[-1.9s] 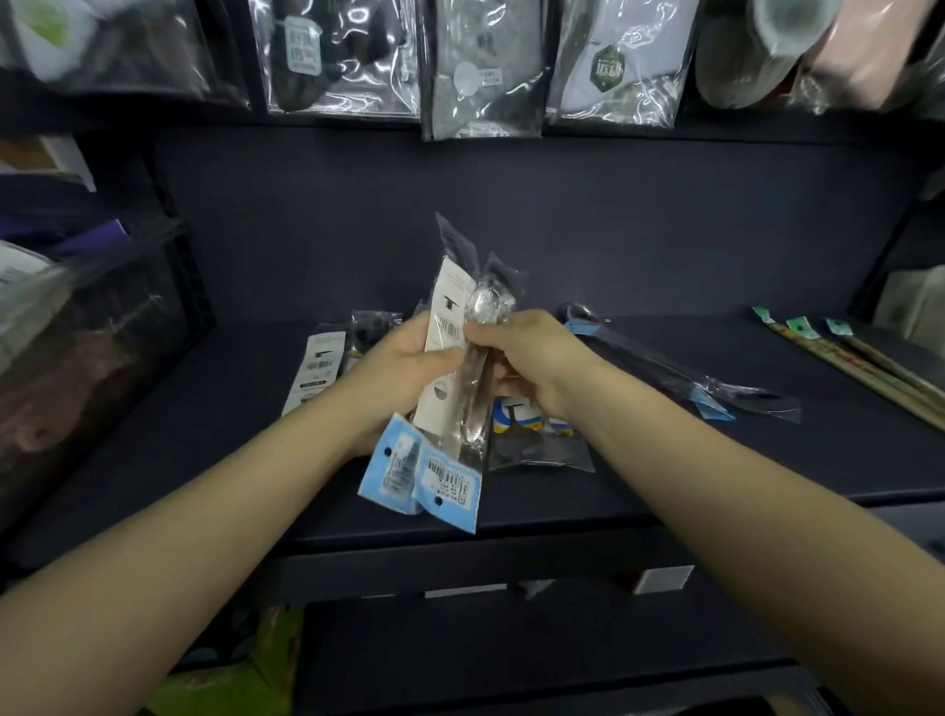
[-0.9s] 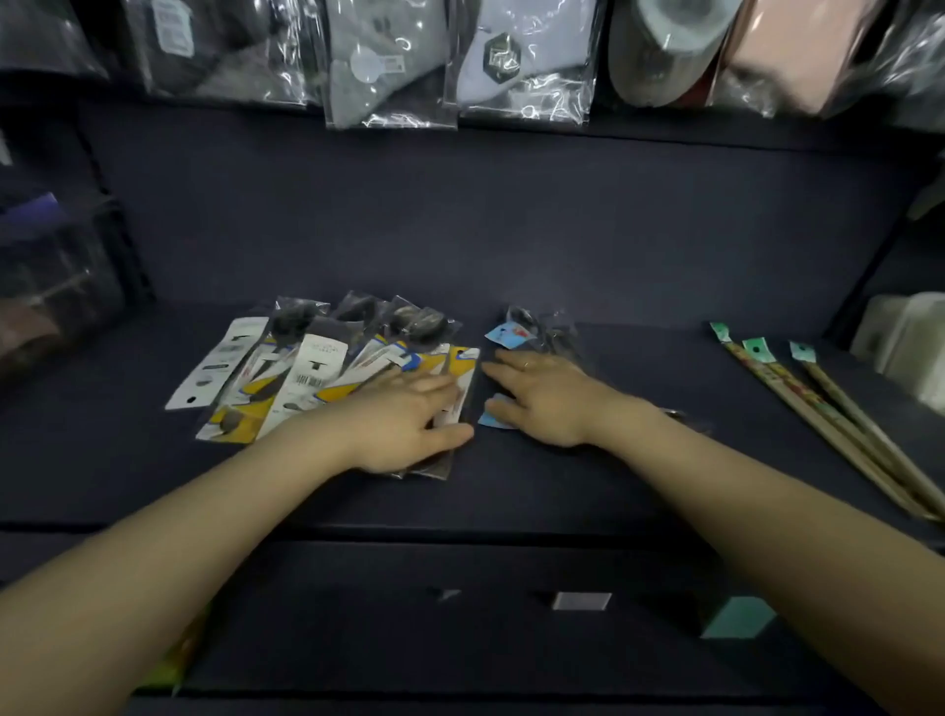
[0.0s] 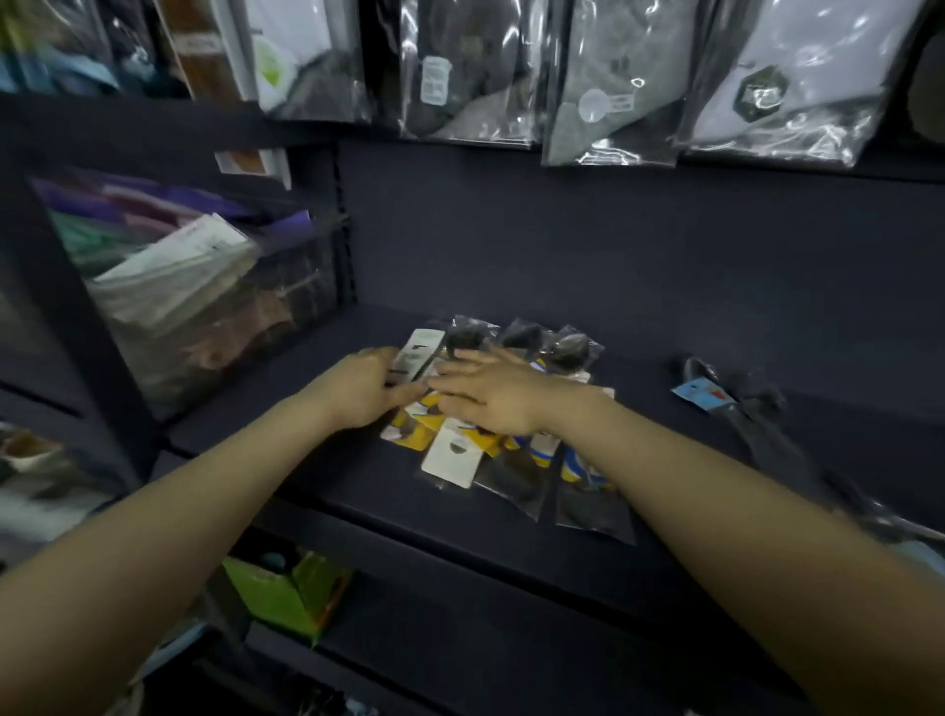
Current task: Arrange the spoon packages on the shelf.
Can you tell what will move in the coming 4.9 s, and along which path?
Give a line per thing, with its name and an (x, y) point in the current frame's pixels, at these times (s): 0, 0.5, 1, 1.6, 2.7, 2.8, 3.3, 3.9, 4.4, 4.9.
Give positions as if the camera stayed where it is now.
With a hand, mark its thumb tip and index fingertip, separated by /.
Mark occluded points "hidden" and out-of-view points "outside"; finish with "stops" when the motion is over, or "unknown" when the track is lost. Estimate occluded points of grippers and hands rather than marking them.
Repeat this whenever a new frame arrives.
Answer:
yellow carded spoon package: (415, 356) (415, 373) (350, 406) (366, 330) (356, 321) stops
yellow carded spoon package: (416, 418) (416, 418) (416, 418) (416, 418) (414, 365) (394, 352) (283, 353) (259, 372) stops
yellow carded spoon package: hidden hidden hidden hidden (442, 360) (442, 360) (442, 360) (410, 379) (496, 332) (428, 356)
yellow carded spoon package: hidden hidden hidden hidden hidden hidden hidden hidden (422, 402) (326, 356)
left hand: (427, 385)/(406, 365) (400, 377)/(419, 364) (281, 467)/(336, 375) (313, 333)/(309, 303) (348, 334)/(360, 324) (354, 339)/(358, 321) (287, 388)/(310, 352) (437, 363)/(414, 384) (466, 363)/(438, 344) (366, 323)/(365, 333)
right hand: (439, 397)/(426, 380) (449, 349)/(421, 345) (372, 358)/(337, 353) (412, 305)/(408, 298) (454, 273)/(460, 287) (422, 258)/(424, 272) (382, 306)/(376, 309) (442, 317)/(449, 309) (532, 259)/(539, 258) (472, 291)/(473, 286)

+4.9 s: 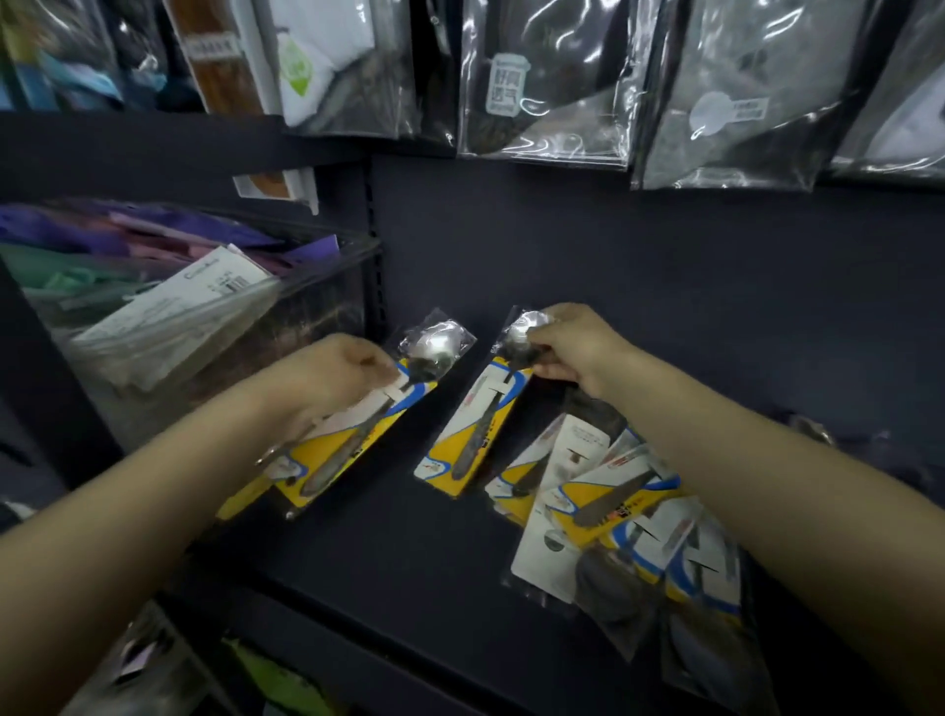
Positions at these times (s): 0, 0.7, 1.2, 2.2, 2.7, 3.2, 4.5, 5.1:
yellow carded spoon package: (477, 413) (441, 399) (410, 384) (426, 372) stops
yellow carded spoon package: (359, 421) (351, 462) (325, 459) stops
yellow carded spoon package: (561, 502) (561, 502) (561, 502) (554, 504) (529, 463) (482, 437) (418, 452) (399, 456)
yellow carded spoon package: hidden hidden hidden (586, 425) (563, 454) (539, 465) (535, 485) (535, 485)
left hand: (405, 373)/(403, 385) (381, 482)/(391, 422) (349, 480)/(392, 424) (584, 481)/(562, 449) (544, 410)/(558, 394) (495, 377)/(502, 379) (429, 491)/(421, 439) (393, 508)/(418, 446)
right hand: (525, 331)/(528, 327) (483, 351)/(477, 354) (419, 414)/(427, 362) (580, 406)/(610, 406) (578, 339)/(566, 319) (571, 364)/(589, 367) (483, 366)/(469, 369) (440, 391)/(442, 394)

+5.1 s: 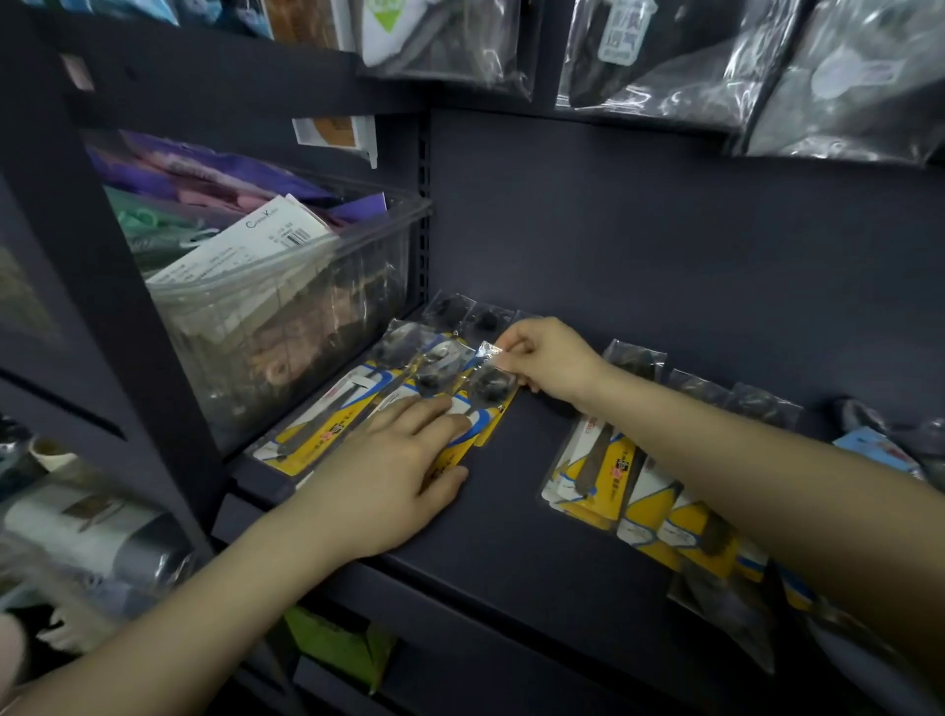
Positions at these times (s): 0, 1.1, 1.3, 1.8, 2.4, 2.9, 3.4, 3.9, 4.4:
yellow carded spoon package: (465, 421) hidden hidden hidden hidden hidden hidden (423, 455) (423, 455)
yellow carded spoon package: (598, 461) (579, 404) (564, 402) (565, 353) stops
yellow carded spoon package: hidden (493, 449) (431, 438) (466, 453) (510, 459) (510, 477) (510, 503) (493, 482) (519, 478)
yellow carded spoon package: hidden hidden hidden (445, 461) (383, 480) (500, 466) (591, 407) hidden hidden
yellow carded spoon package: hidden hidden hidden (417, 466) (431, 464) (444, 462) (492, 456) (568, 490) (588, 523)
left hand: (469, 471)/(477, 412) (521, 375)/(537, 401) (462, 367)/(484, 398) (465, 410)/(483, 413) (422, 411)/(432, 412) (524, 393)/(544, 408) (509, 398)/(522, 395) (567, 451)/(562, 383) (632, 588)/(617, 467)
right hand: (491, 359)/(492, 362) (610, 307)/(609, 306) (590, 322)/(601, 325) (573, 307)/(589, 319) (556, 375)/(563, 373) (551, 340)/(559, 347) (641, 335)/(649, 342) (586, 371)/(597, 383) (575, 393)/(580, 387)

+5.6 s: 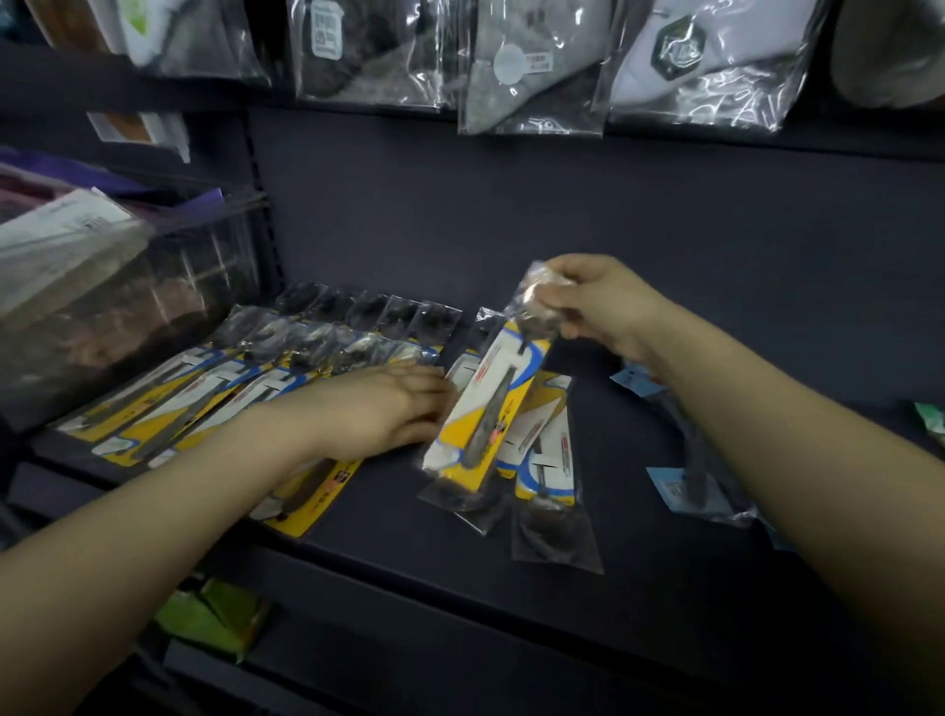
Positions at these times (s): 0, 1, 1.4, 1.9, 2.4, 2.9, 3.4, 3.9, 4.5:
yellow carded spoon package: (495, 396) (417, 447) (414, 462) (404, 469) (398, 470) (398, 470) (398, 470) (416, 465) (385, 460)
yellow carded spoon package: (461, 376) (475, 364) (480, 356) (472, 345) stops
yellow carded spoon package: (524, 435) (470, 469) (518, 469) (518, 469) (499, 444) (497, 377) (500, 378) (494, 362) (494, 362)
yellow carded spoon package: (548, 469) (548, 469) (548, 469) (548, 469) (548, 469) (548, 469) (572, 478) (567, 343) (499, 475)
left hand: (453, 423)/(450, 399) (430, 471)/(452, 408) (443, 471)/(465, 410) (442, 450)/(463, 397) (441, 380)/(469, 354) (478, 380)/(490, 379) (491, 368)/(474, 379) (461, 494)/(495, 437) (397, 515)/(447, 440)
right hand: (534, 292)/(531, 287) (501, 463)/(482, 413) (506, 390)/(491, 375) (472, 378)/(470, 336) (514, 444)/(514, 428) (516, 353)/(522, 385) (591, 503)/(526, 472) (558, 315)/(570, 292) (484, 411)/(493, 422)

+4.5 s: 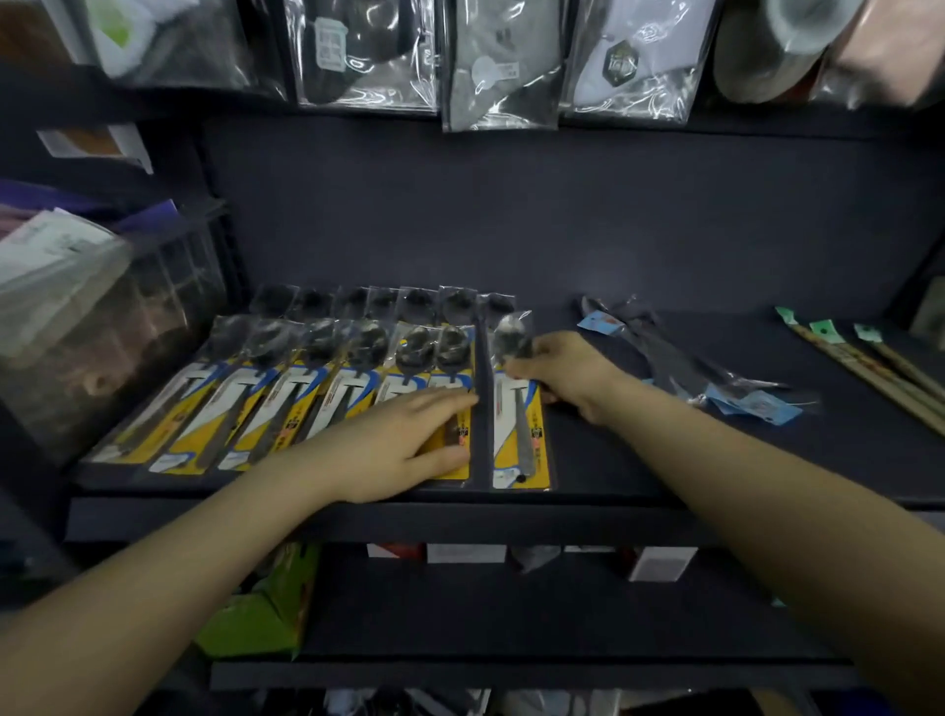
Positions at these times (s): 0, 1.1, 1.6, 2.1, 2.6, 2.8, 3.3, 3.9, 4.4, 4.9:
yellow carded spoon package: (518, 416) (494, 415) (502, 433) stops
clear spoon package with blue tag: hidden hidden (708, 375) (740, 298) (680, 303) (672, 298) (619, 293) (613, 308) (624, 318) (586, 310)
left hand: (471, 452)/(488, 390) (498, 477)/(533, 423) (610, 366)/(604, 347) (702, 265)/(708, 274) (629, 245)/(642, 244) (617, 243)/(636, 240) (566, 259)/(582, 262) (569, 245)/(574, 253) (607, 300)/(613, 301) (585, 331)/(586, 324)
right hand: (502, 365)/(515, 371) (518, 315)/(518, 318) (642, 361)/(658, 360) (712, 278)/(706, 279) (709, 340)/(715, 354) (703, 337)/(708, 348) (702, 334)/(689, 328) (638, 347)/(658, 322) (628, 351)/(619, 337) (573, 364)/(578, 354)

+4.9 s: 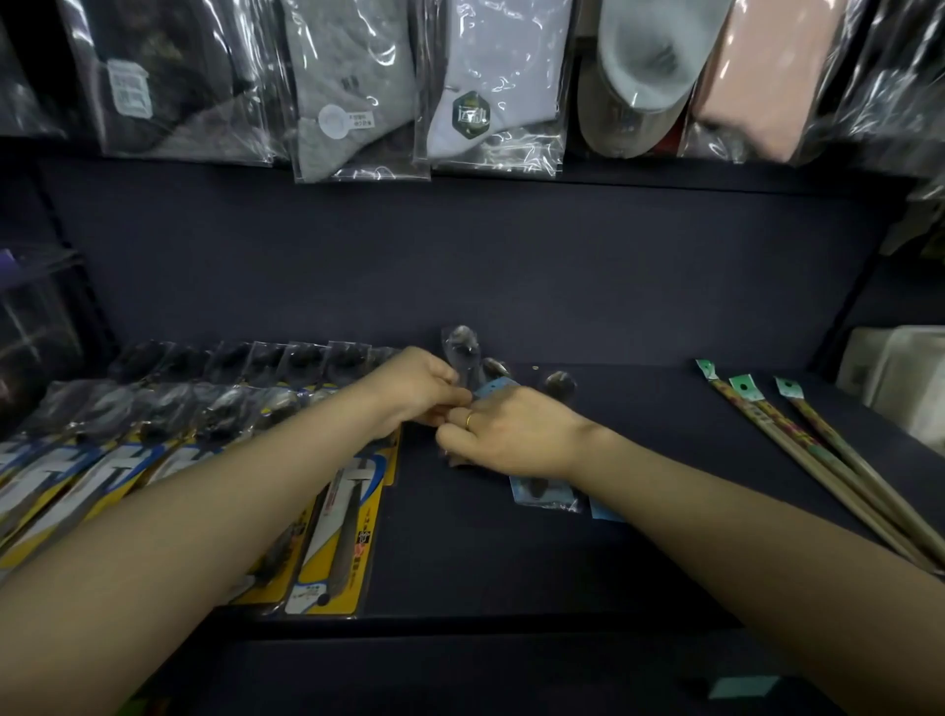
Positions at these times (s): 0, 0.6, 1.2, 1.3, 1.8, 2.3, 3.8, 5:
clear spoon package with blue tag: (464, 376) (468, 407) (474, 412) (476, 412) (456, 402) (465, 403) (460, 380) (460, 380)
clear spoon package with blue tag: (576, 445) (576, 445) (576, 445) (576, 445) (576, 445) (576, 445) (558, 443) (478, 433)
left hand: (473, 396)/(469, 391) (481, 468)/(491, 418) (478, 452)/(478, 402) (475, 458)/(469, 422) (485, 446)/(475, 414) (490, 455)/(488, 407) (525, 423)/(525, 432) (385, 390)/(390, 349)
right hand: (452, 438)/(457, 426) (520, 407)/(505, 387) (498, 445)/(492, 442) (504, 440)/(489, 440) (526, 430)/(490, 432) (519, 439)/(488, 430) (573, 443)/(562, 420) (478, 399)/(503, 436)

